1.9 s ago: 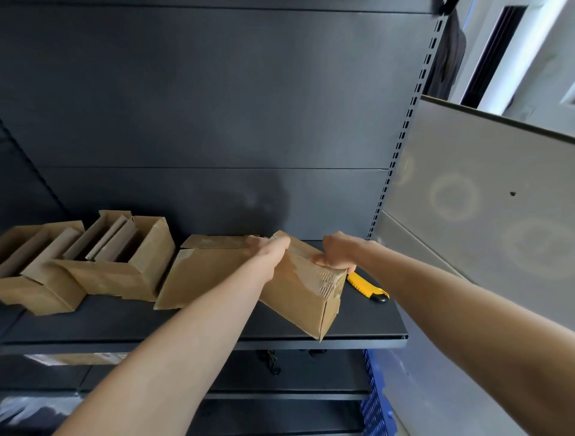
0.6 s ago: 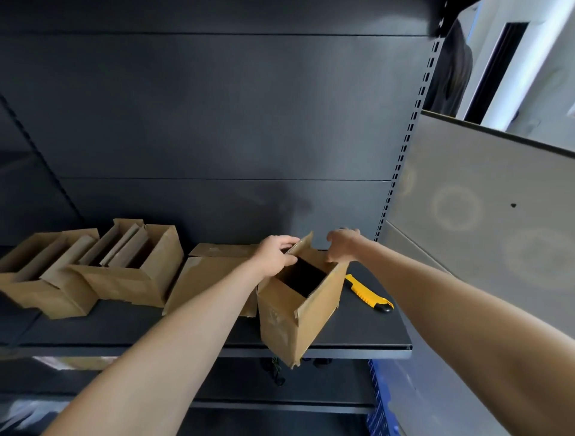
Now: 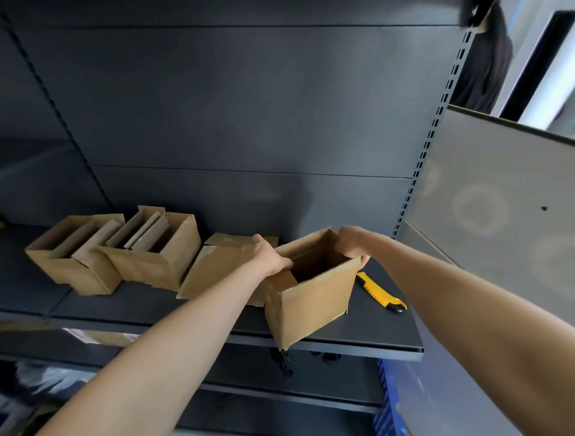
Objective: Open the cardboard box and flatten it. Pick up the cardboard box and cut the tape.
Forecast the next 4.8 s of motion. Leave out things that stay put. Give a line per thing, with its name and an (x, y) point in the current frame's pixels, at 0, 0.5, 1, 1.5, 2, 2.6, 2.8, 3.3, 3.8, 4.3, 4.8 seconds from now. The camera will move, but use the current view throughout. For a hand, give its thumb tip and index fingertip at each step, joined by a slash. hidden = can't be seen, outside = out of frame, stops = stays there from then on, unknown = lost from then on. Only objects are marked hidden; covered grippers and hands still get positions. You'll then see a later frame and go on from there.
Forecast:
large brown cardboard box: (310, 289) (312, 283) (321, 255) (318, 245) (250, 263) (234, 275) stops
small brown cardboard box: (169, 251) (169, 251) (169, 251) (169, 251) (169, 251) (169, 251) (169, 251) (176, 247) (172, 249) (160, 211) (268, 210)
left hand: (290, 262)/(257, 235) (277, 255)/(271, 250) (292, 239)/(301, 233) (280, 228)/(268, 222) (230, 275)/(206, 272) (204, 274)/(191, 263) (203, 274)/(193, 261) (171, 236)/(169, 226) (158, 243)/(159, 248) (121, 203)/(119, 210) (226, 214)/(228, 210)
right hand: (343, 246)/(345, 250) (355, 245)/(351, 250) (336, 188)/(347, 209) (351, 220)/(351, 213) (278, 233)/(283, 235) (261, 249)/(264, 249) (263, 247)/(266, 246) (199, 219)/(210, 216) (178, 222)/(192, 225) (175, 199)/(196, 213) (267, 196)/(278, 211)

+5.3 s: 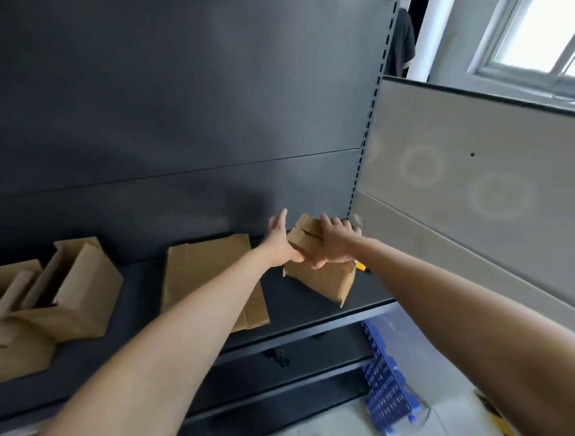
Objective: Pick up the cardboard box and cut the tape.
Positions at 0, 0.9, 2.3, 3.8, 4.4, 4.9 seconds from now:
small brown cardboard box: (320, 263) (309, 265) (300, 258) (289, 258) stops
yellow and black utility knife: (360, 265) (355, 259) (342, 208) (380, 259) (375, 276) (383, 277)
left hand: (305, 257)/(283, 210) (303, 268)/(300, 225) (290, 263)/(286, 224) (298, 263)/(301, 221) (297, 260)/(300, 221) (290, 261)/(299, 222)
right hand: (309, 266)/(323, 215) (342, 263)/(343, 249) (317, 224)/(326, 226) (355, 237)/(363, 259) (346, 251)/(354, 274) (356, 258)/(368, 279)

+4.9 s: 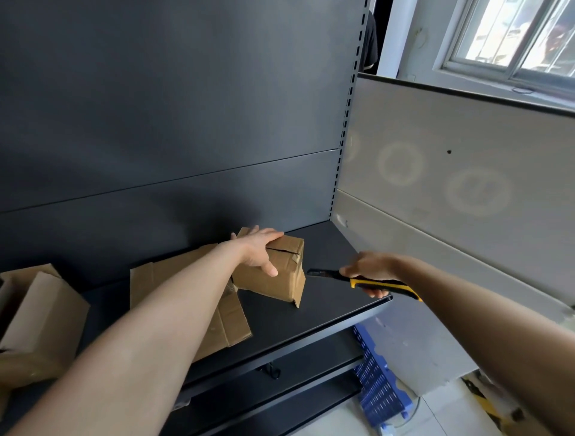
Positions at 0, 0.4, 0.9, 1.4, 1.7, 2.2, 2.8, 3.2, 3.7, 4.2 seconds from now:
small brown cardboard box: (270, 268) (276, 270) (283, 264) (285, 269) (292, 264) (287, 265) (269, 268) stops
yellow and black utility knife: (370, 282) (360, 259) (326, 258) (336, 251) (333, 226) (349, 207) (363, 229) (353, 254) stops
left hand: (274, 273)/(281, 230) (294, 258)/(262, 222) (280, 258)/(246, 228) (300, 262)/(270, 234) (292, 271)/(276, 226) (274, 275)/(275, 230) (251, 278)/(261, 227) (286, 271)/(277, 227) stops
right hand: (342, 264)/(355, 286) (330, 237)/(341, 253) (308, 241)/(309, 252) (318, 235)/(317, 242) (328, 232)/(325, 233) (331, 217)/(322, 223) (353, 231)/(360, 236) (317, 238)/(336, 256) stops

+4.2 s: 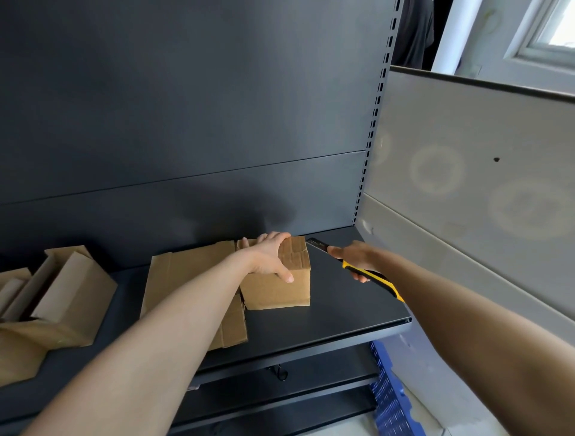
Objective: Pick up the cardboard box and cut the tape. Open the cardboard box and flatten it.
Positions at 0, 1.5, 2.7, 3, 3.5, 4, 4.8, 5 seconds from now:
small brown cardboard box: (276, 273) (278, 276) (275, 283) (280, 279) (289, 286) (296, 283) (293, 285) (290, 277)
yellow and black utility knife: (361, 269) (343, 285) (339, 290) stops
left hand: (291, 277)/(290, 231) (288, 282)/(297, 242) (260, 257)/(250, 260) (260, 263)/(255, 260) (256, 255)/(259, 239) (255, 246)/(263, 231) (261, 246)/(264, 230) (260, 242)/(261, 230)
right hand: (328, 247)/(345, 268) (327, 272)/(333, 266) (269, 254)/(283, 249) (284, 269)/(293, 260) (294, 265)/(292, 257) (314, 255)/(309, 247) (320, 266)/(312, 257) (306, 267)/(303, 251)

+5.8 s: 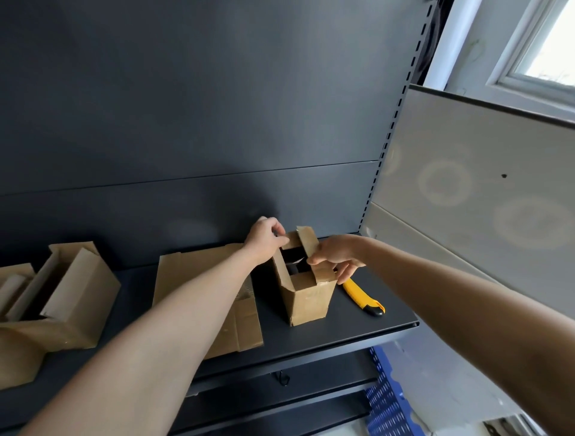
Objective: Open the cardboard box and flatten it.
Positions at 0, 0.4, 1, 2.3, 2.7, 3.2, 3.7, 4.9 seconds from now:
small brown cardboard box: (305, 278) (306, 278) (302, 278) (299, 275) (295, 269) (290, 270) (300, 267) (249, 273)
left hand: (285, 238)/(283, 234) (295, 273)/(273, 231) (286, 270)/(274, 233) (278, 251)/(281, 243) (266, 251)/(251, 253) (254, 253)/(237, 262) (258, 258)/(256, 252) (220, 279)/(195, 271)
right hand: (307, 265)/(317, 259) (305, 269)/(319, 264) (320, 275)/(317, 264) (308, 252)/(317, 247) (310, 246)/(311, 241) (320, 244)/(315, 243) (318, 227)/(320, 239) (277, 252)/(282, 252)

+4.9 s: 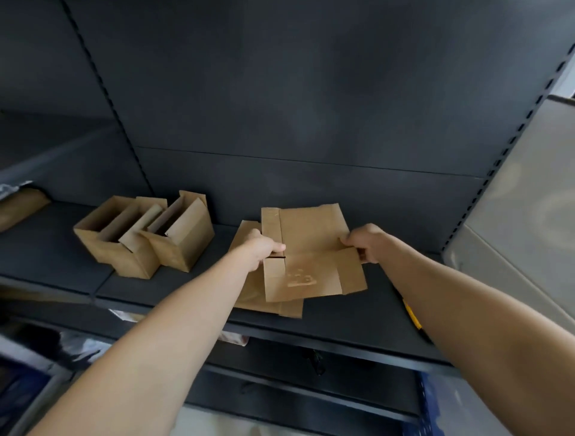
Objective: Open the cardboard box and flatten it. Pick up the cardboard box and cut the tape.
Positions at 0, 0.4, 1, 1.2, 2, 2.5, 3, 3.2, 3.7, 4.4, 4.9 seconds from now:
small brown cardboard box: (311, 252) (262, 257) stops
small brown cardboard box: (180, 232) (180, 232) (176, 232) (185, 231) (214, 175) (362, 221) (369, 285) (357, 281) (350, 280) (353, 280) (355, 283)
yellow and black utility knife: (411, 314) (411, 314) (411, 314) (411, 314) (411, 314) (411, 314) (411, 314) (411, 314) (416, 312) (399, 257) (404, 248)
left hand: (286, 249)/(268, 237) (239, 252)/(226, 228) (199, 205)/(195, 194) (183, 221)/(180, 207) (174, 175)/(173, 168) (334, 212)/(310, 189) (358, 287)/(366, 238) (346, 286)/(354, 239) (340, 289)/(346, 241) (343, 285)/(338, 227) (343, 286)/(347, 237)
right hand: (341, 242)/(346, 243) (298, 254)/(300, 254) (246, 203)/(252, 212) (214, 204)/(226, 207) (226, 168)/(247, 187) (362, 216)/(388, 196) (367, 285)/(376, 244) (392, 250)/(398, 247) (392, 307)/(402, 291) (389, 257)/(384, 262) (383, 249)/(385, 259)

